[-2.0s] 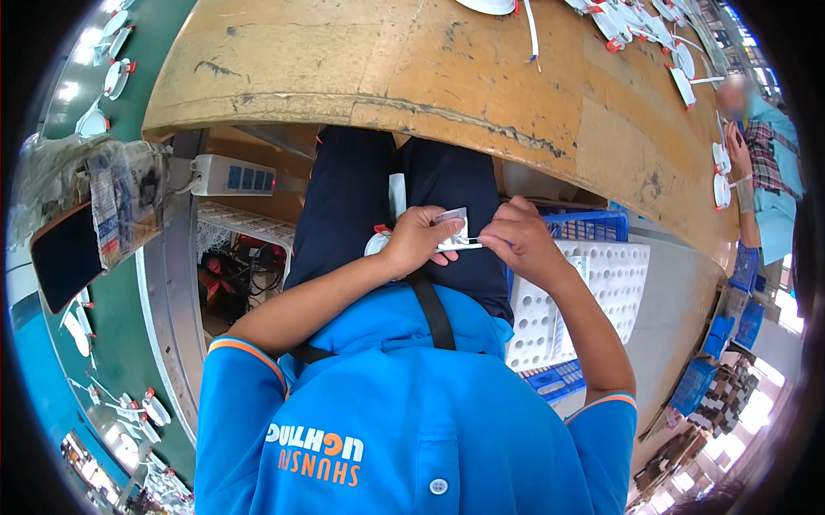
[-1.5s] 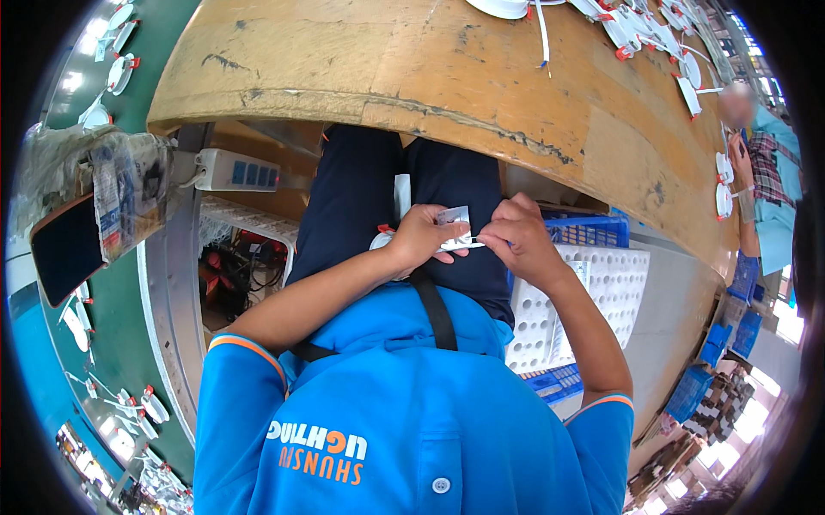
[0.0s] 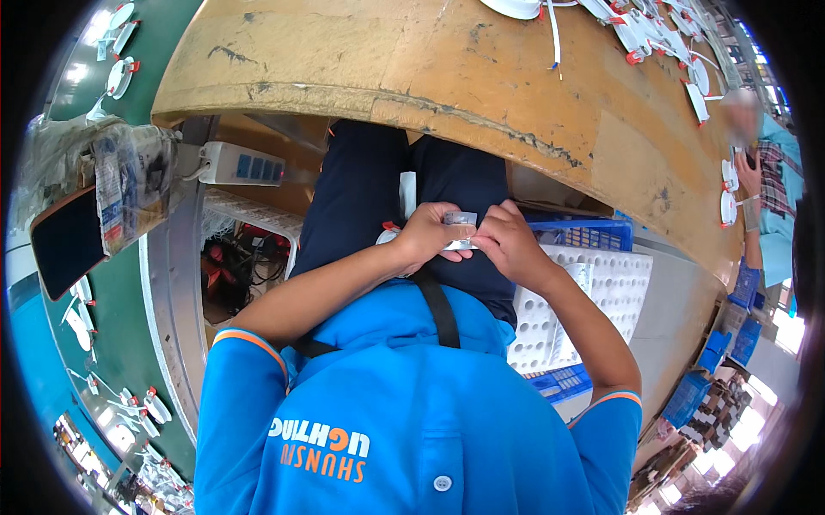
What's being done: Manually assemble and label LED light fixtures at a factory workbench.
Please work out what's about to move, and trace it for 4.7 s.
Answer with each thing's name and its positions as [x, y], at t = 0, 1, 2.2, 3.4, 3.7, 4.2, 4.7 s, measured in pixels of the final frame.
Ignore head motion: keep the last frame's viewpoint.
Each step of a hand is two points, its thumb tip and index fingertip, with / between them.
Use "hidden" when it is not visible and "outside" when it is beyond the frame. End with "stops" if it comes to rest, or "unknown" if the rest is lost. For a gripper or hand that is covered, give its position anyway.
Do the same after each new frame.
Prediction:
left hand: [473, 226]/[472, 228] [474, 222]/[473, 226] [482, 219]/[472, 241] [480, 218]/[472, 240] [480, 219]/[474, 242] [478, 219]/[473, 241] [468, 206]/[467, 229]
right hand: [478, 242]/[485, 241] [484, 244]/[492, 243] [491, 264]/[499, 268] [501, 272]/[510, 271] [505, 273]/[508, 272] [513, 273]/[516, 274] [531, 255]/[525, 256]

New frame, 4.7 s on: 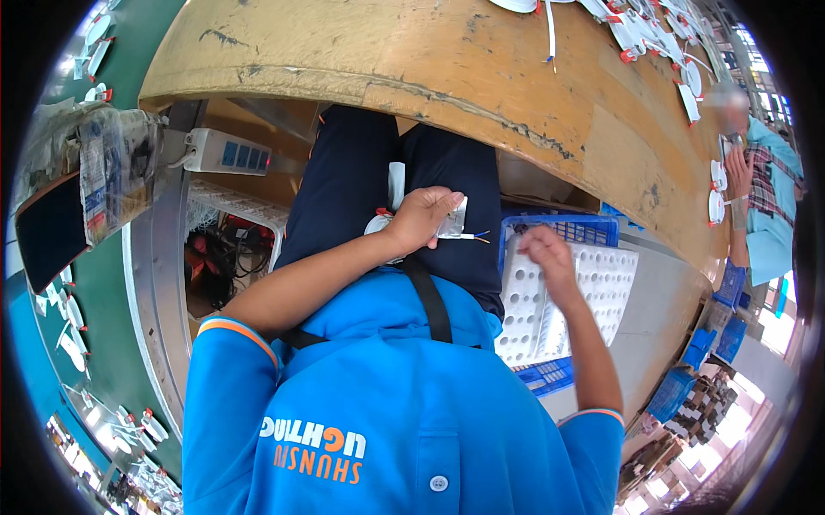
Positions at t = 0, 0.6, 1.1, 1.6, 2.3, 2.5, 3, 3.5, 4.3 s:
white LED downlight with cable and silver label: [379, 227] [379, 229] [384, 245] [386, 256] [428, 275] [437, 293] [446, 300] [442, 308] [433, 310]
thin metal pin tool: [479, 243] [468, 230] [481, 235] [484, 242] [514, 228] [599, 200] [493, 199] [484, 203] [494, 222]
left hand: [461, 195]/[459, 219] [461, 194]/[454, 217] [440, 189]/[447, 203] [446, 249]/[448, 240] [442, 253]/[438, 229] [443, 236]/[440, 230] [454, 250]/[455, 245] [446, 246]/[449, 239] [427, 242]/[432, 243]
right hand: [523, 246]/[517, 247] [464, 243]/[475, 256] [476, 250]/[479, 263] [476, 254]/[477, 267] [494, 255]/[505, 257] [539, 240]/[554, 211] [472, 233]/[473, 229] [463, 230]/[467, 240] [462, 247]/[455, 234]

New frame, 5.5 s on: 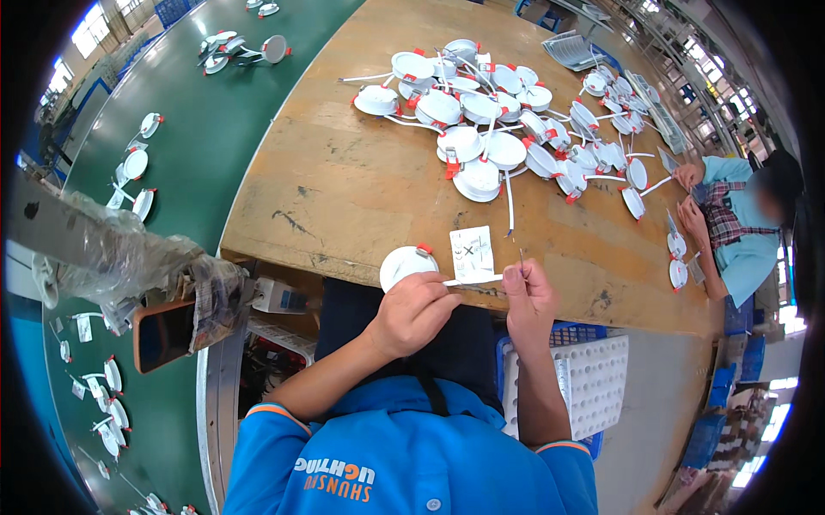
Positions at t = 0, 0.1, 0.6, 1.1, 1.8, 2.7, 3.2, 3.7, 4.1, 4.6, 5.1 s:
white LED downlight with cable and silver label: [407, 267] [408, 264] [449, 302] [438, 285] [406, 219] [408, 222] [406, 224] [418, 226] [408, 227] [396, 228] [388, 231]
thin metal pin tool: [521, 255] [522, 249] hidden hidden hidden [471, 309] [469, 305] [469, 300] [464, 287] [462, 277] [464, 269]
left hand: [450, 307]/[455, 293] [448, 299]/[444, 274] [477, 278]/[479, 278] [474, 248]/[474, 251] [440, 284]/[446, 296] [449, 282]/[453, 298] [456, 293]/[460, 306] [463, 294]/[462, 307] [461, 291]/[459, 303] [452, 270]/[450, 288] [450, 268]/[448, 286]
right hand: [512, 267]/[505, 283] [513, 263]/[508, 277] [524, 264]/[520, 273] [522, 270]/[511, 282] [460, 319]/[449, 324] [482, 321]/[478, 320] [481, 316]/[475, 325] [478, 305]/[469, 314] [471, 298]/[465, 307] [472, 283]/[472, 288] [475, 276]/[479, 280]

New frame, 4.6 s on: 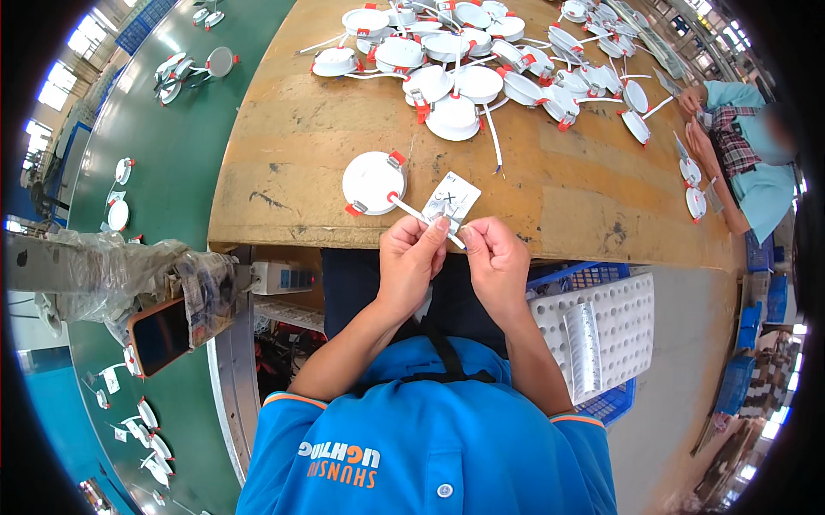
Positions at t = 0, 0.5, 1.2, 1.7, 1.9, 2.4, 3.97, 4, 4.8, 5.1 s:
white LED downlight with cable and silver label: [374, 183] [366, 188] [363, 189] [362, 191] [361, 190] [358, 191] [370, 180] stops
thin metal pin tool: [455, 224] [456, 215] [463, 205] [467, 198] [469, 195] hidden [481, 185] [475, 188] [475, 194] [484, 194]

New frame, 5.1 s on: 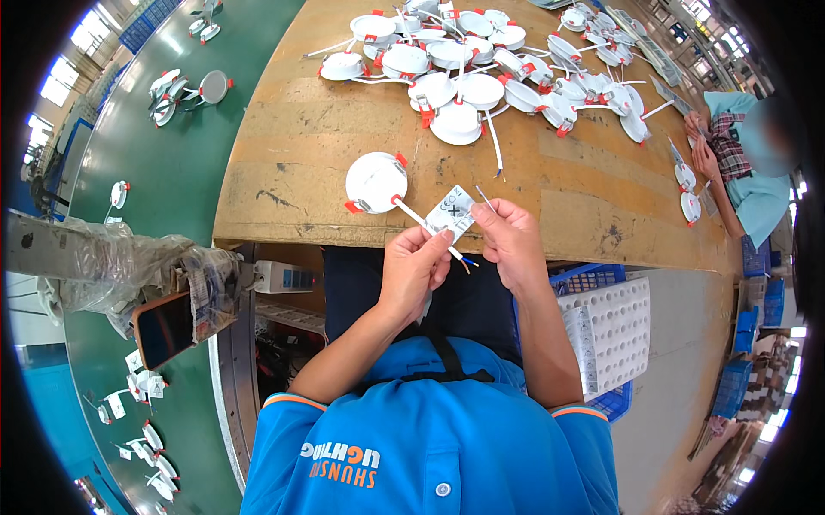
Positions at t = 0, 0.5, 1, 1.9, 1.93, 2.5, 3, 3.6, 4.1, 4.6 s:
thin metal pin tool: [485, 198] [483, 192] [483, 200] [567, 171] [565, 172] [543, 178] stops
left hand: [446, 229]/[445, 248] [451, 231]/[457, 243] [419, 235]/[436, 251] [429, 227]/[438, 237] [427, 228]/[435, 238] [377, 196]/[393, 204] [405, 227]/[404, 226] [431, 228]/[424, 229] [434, 221]/[420, 227] [446, 211]/[430, 215]
right hand: [479, 205]/[476, 216] [478, 206]/[475, 214] [478, 211]/[480, 218] [560, 181]/[555, 184] [563, 182]/[559, 184] [591, 183]/[602, 166] [672, 211]/[685, 215] [591, 87]/[591, 81] [455, 87]/[450, 83] [384, 215]/[384, 207]

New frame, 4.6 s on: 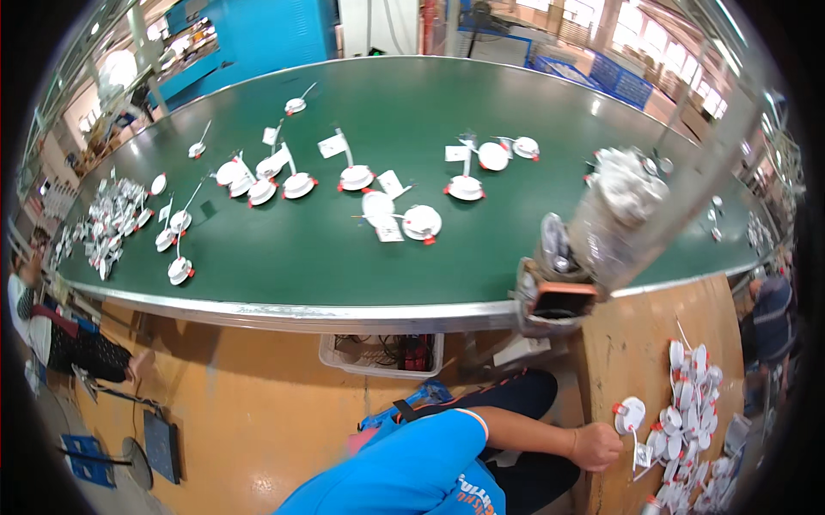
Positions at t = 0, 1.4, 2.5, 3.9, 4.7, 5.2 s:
white LED downlight with cable and silver label: [629, 415] [629, 415] [637, 407] [628, 404] [623, 448] [621, 445]
left hand: [603, 464]/[601, 456] [506, 446]/[505, 445] [634, 444]/[639, 441] [637, 441]/[635, 440] [649, 427]/[651, 432] [647, 420]/[648, 428]
right hand: [619, 436]/[619, 433] [524, 476]/[527, 450] [637, 456]/[634, 453] [632, 464]/[632, 463] [645, 439]/[656, 435] [646, 434]/[656, 433]

